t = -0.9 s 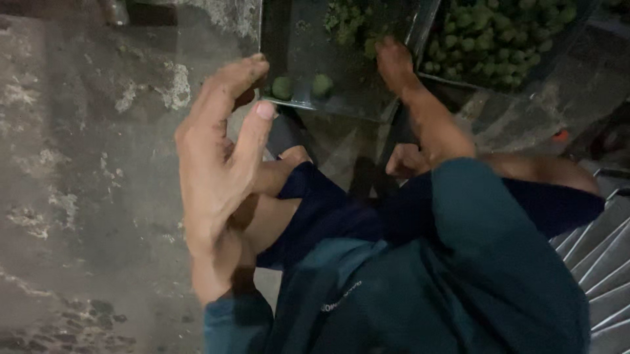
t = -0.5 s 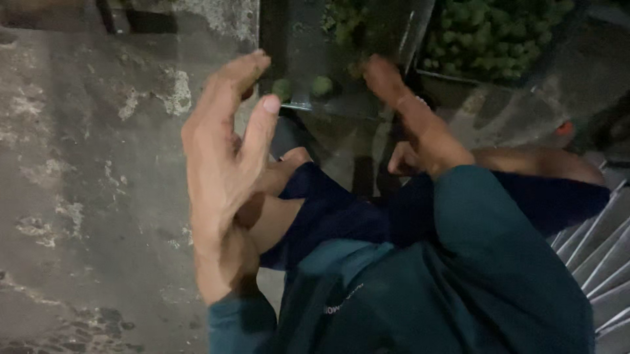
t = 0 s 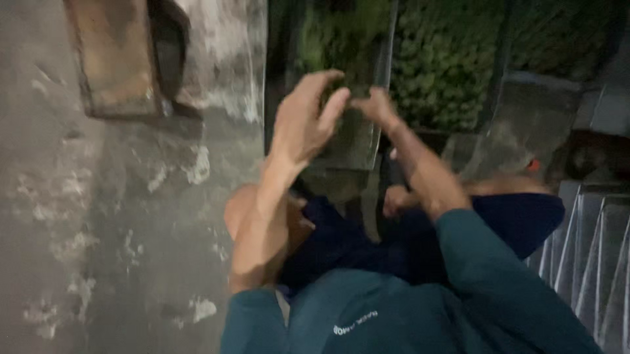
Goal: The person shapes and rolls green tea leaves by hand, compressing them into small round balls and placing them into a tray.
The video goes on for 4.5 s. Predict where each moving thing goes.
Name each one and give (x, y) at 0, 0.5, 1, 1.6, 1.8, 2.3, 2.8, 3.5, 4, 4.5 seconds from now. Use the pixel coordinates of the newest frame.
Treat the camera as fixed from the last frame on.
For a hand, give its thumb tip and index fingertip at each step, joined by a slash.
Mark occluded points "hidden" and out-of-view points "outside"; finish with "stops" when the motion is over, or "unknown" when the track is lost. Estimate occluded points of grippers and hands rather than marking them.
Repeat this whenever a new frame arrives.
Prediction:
green tea leaf ball: hidden hidden hidden hidden hidden (317, 91) (259, 97) (266, 73) (278, 86) (285, 77)
green tea leaf ball: hidden hidden hidden hidden hidden hidden hidden hidden (326, 73) (343, 60)
left hand: (343, 91)/(336, 68) (334, 113)/(323, 91) (311, 131)/(295, 120) (335, 46)/(353, 78) (341, 39)/(356, 72) (312, 45)/(322, 73) (234, 60)/(256, 81) (253, 44)/(267, 69) (273, 59)/(283, 71) (320, 35)/(332, 70)
right hand: (352, 101)/(367, 92) (349, 106)/(359, 99) (340, 114)/(342, 87) (354, 95)/(345, 80) (358, 89)/(354, 73) (388, 35)/(380, 50) (365, 78)/(364, 61) (324, 118)/(322, 115) (317, 70)/(316, 64) (333, 79)/(330, 70)

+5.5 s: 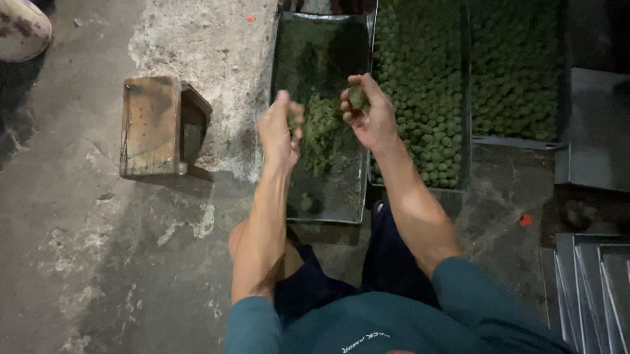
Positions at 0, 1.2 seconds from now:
green tea leaf ball: (292, 122) (280, 119)
left hand: (282, 97)/(295, 113) (260, 99)/(278, 111)
right hand: (367, 82)/(353, 87) (376, 79)/(364, 93)

